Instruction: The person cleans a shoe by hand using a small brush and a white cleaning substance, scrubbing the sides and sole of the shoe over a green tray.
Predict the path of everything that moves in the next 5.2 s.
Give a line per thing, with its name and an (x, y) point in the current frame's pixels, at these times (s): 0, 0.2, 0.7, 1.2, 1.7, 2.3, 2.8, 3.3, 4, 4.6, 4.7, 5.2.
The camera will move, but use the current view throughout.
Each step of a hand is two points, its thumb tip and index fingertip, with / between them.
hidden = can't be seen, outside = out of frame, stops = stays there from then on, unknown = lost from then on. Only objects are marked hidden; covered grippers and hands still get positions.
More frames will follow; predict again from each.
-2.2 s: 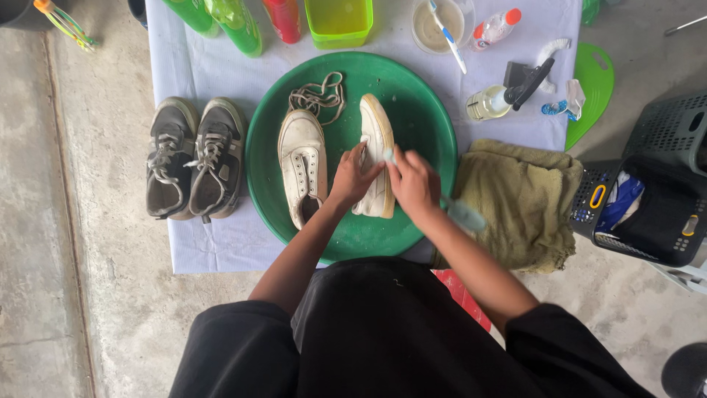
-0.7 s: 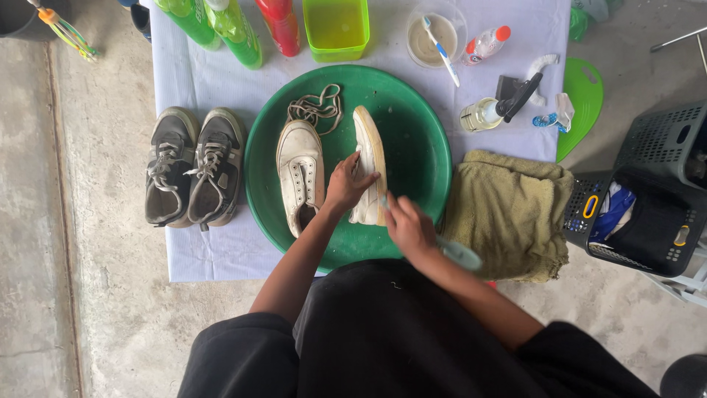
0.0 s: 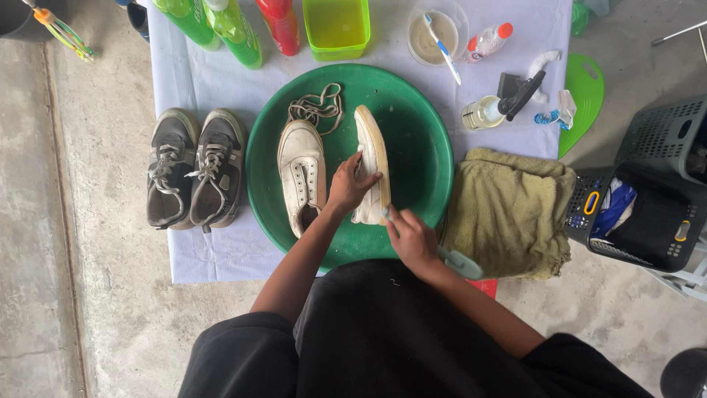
mint green long-handled brush: (440, 251) (435, 221) (434, 221) (435, 172) (433, 194) (437, 229) (440, 256) (435, 228) (438, 231) (429, 205) (435, 233) (427, 180)
right hand: (388, 219)/(388, 201) (385, 186)/(389, 170) (384, 184)/(387, 168) (378, 133)/(384, 126) (379, 156)/(382, 143) (385, 196)/(389, 182) (386, 224)/(388, 206) (383, 196)/(388, 180) (385, 196)/(390, 181) (379, 164)/(387, 148) (383, 194)/(390, 177) (375, 129)/(387, 112)

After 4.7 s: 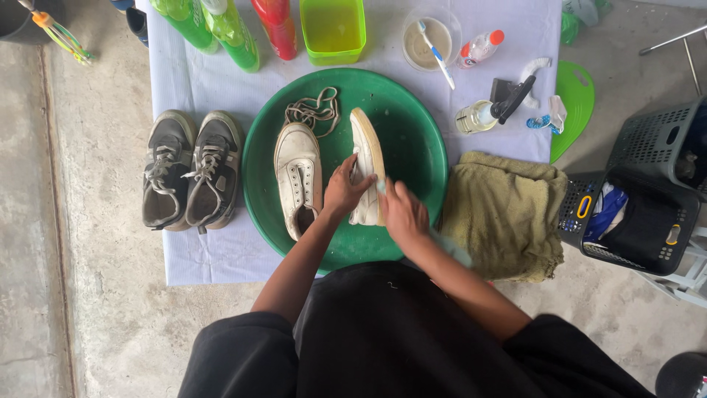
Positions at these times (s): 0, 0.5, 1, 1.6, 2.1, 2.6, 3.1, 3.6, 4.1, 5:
white sneaker with tan sole: (369, 165) (367, 166) (368, 165) (368, 162) (363, 174) (377, 166) (389, 177) (384, 188) (393, 175) (399, 179)
mint green long-handled brush: (431, 232) (424, 180) (410, 213) (409, 215) (417, 243) (423, 220) (443, 227) (419, 226) (436, 207) (472, 224)
left hand: (376, 177)/(353, 153) (376, 177)/(354, 153) (375, 177)/(353, 152) (374, 174)/(351, 148) (376, 141)/(359, 117) (400, 175)/(354, 127) (399, 191)/(370, 148) (399, 192)/(369, 161) (400, 184)/(392, 162) (401, 190)/(404, 161)
right hand: (380, 194)/(386, 177) (372, 130)/(383, 113) (380, 181)/(389, 164) (383, 188)/(388, 173) (381, 209)/(386, 192) (397, 191)/(403, 166) (409, 200)/(410, 173) (412, 196)/(414, 176) (418, 170)/(418, 154) (418, 178)/(414, 160)

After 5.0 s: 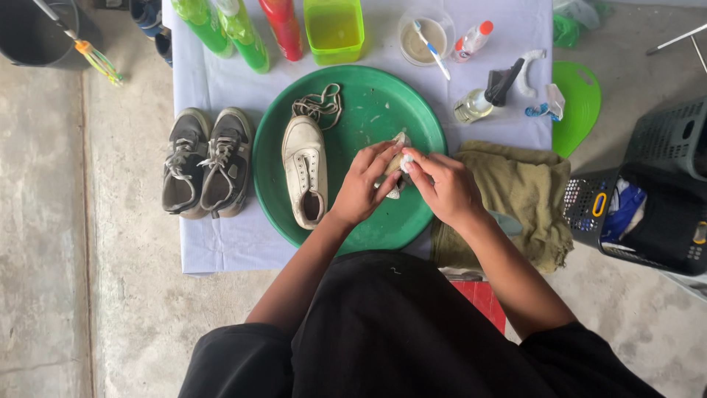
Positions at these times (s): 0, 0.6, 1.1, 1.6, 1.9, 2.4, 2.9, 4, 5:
white sneaker with tan sole: (394, 164) (398, 165) (402, 160) (396, 155) (389, 153) (383, 141) (381, 140) (382, 142) (391, 153)
mint green long-handled brush: (470, 202) (486, 173) (498, 154) (478, 176) (473, 190) (420, 177) (417, 168) (420, 174) (454, 196)
left hand: (398, 175)/(398, 145) (405, 180)/(407, 141) (408, 178)/(404, 137) (401, 165)/(397, 118) (399, 162)/(380, 122) (396, 160)/(383, 113) (399, 166)/(385, 118) (395, 166)/(383, 113) (406, 180)/(396, 135)
right hand: (412, 160)/(407, 144) (410, 160)/(410, 146) (409, 152)/(410, 128) (400, 153)/(403, 125) (413, 163)/(416, 137) (402, 145)/(408, 125) (399, 148)/(402, 133) (396, 154)/(400, 141) (402, 165)/(406, 151)

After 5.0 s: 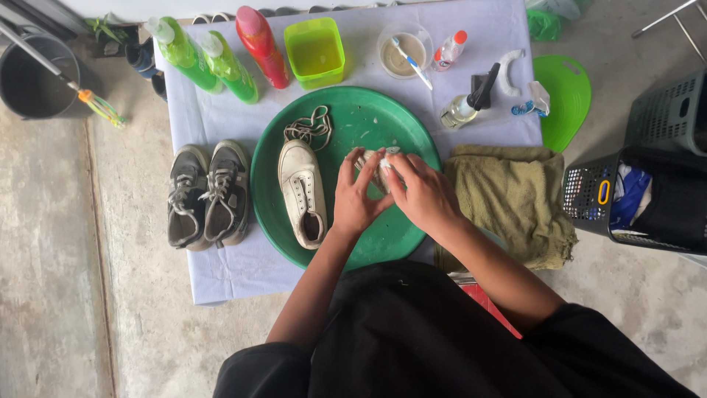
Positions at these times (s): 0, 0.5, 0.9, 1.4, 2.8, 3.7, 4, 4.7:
mint green long-handled brush: (442, 207) (451, 220) (443, 217) (446, 203) (461, 209) (444, 190) stops
left hand: (397, 195)/(381, 153) (399, 192)/(378, 145) (392, 189)/(371, 145) (391, 185)/(371, 141) (398, 191)/(381, 145) (392, 190)/(374, 142) (393, 189)/(374, 140) (397, 196)/(385, 147)
right hand: (389, 181)/(392, 168) (384, 179)/(385, 165) (387, 173)/(391, 162) (387, 171)/(391, 160) (389, 165)/(394, 154) stops

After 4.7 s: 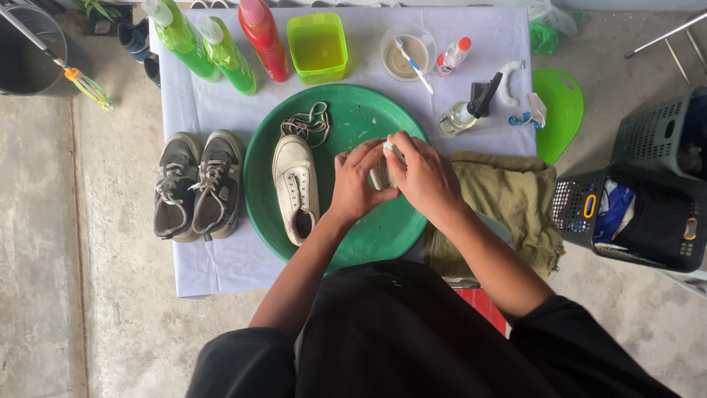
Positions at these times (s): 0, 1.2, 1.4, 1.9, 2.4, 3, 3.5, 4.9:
mint green long-handled brush: (450, 195) (460, 203) (469, 205) (461, 179) (447, 171) (420, 194) stops
left hand: (397, 193)/(388, 144) (395, 190)/(386, 140) (401, 195)/(394, 146) (411, 192)/(390, 142) (400, 195)/(377, 144) (393, 183)/(381, 144) (390, 186)/(378, 146) (393, 177)/(385, 150)
right hand: (390, 158)/(396, 148) (393, 158)/(399, 146) (394, 157)/(400, 146) (395, 146)/(402, 134) (418, 138)/(424, 127) (393, 175)/(398, 161) stops

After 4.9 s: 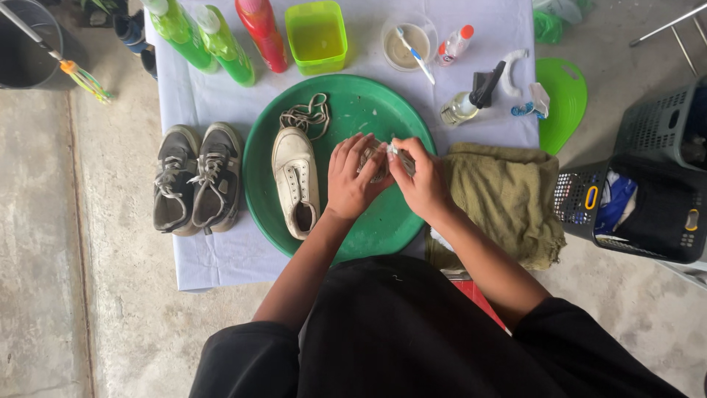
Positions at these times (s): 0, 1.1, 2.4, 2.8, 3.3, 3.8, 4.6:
white sneaker with tan sole: (373, 161) (369, 157) (360, 155) (361, 156) (361, 160) (353, 159) (356, 157)
mint green long-handled brush: (420, 192) (426, 205) (442, 196) (444, 189) (454, 191) (437, 210) (427, 184)
left hand: (393, 174)/(384, 147) (381, 167)/(367, 151) (372, 177)/(366, 165) (370, 177)/(360, 165) (370, 182)/(357, 170) (362, 215)/(348, 214) (362, 212)/(353, 199)
right hand: (393, 169)/(397, 156) (394, 160)/(398, 150) (378, 164)/(379, 152) (380, 166)/(379, 153) (383, 162)/(385, 150) (376, 196)/(371, 183) (369, 189)/(362, 181)

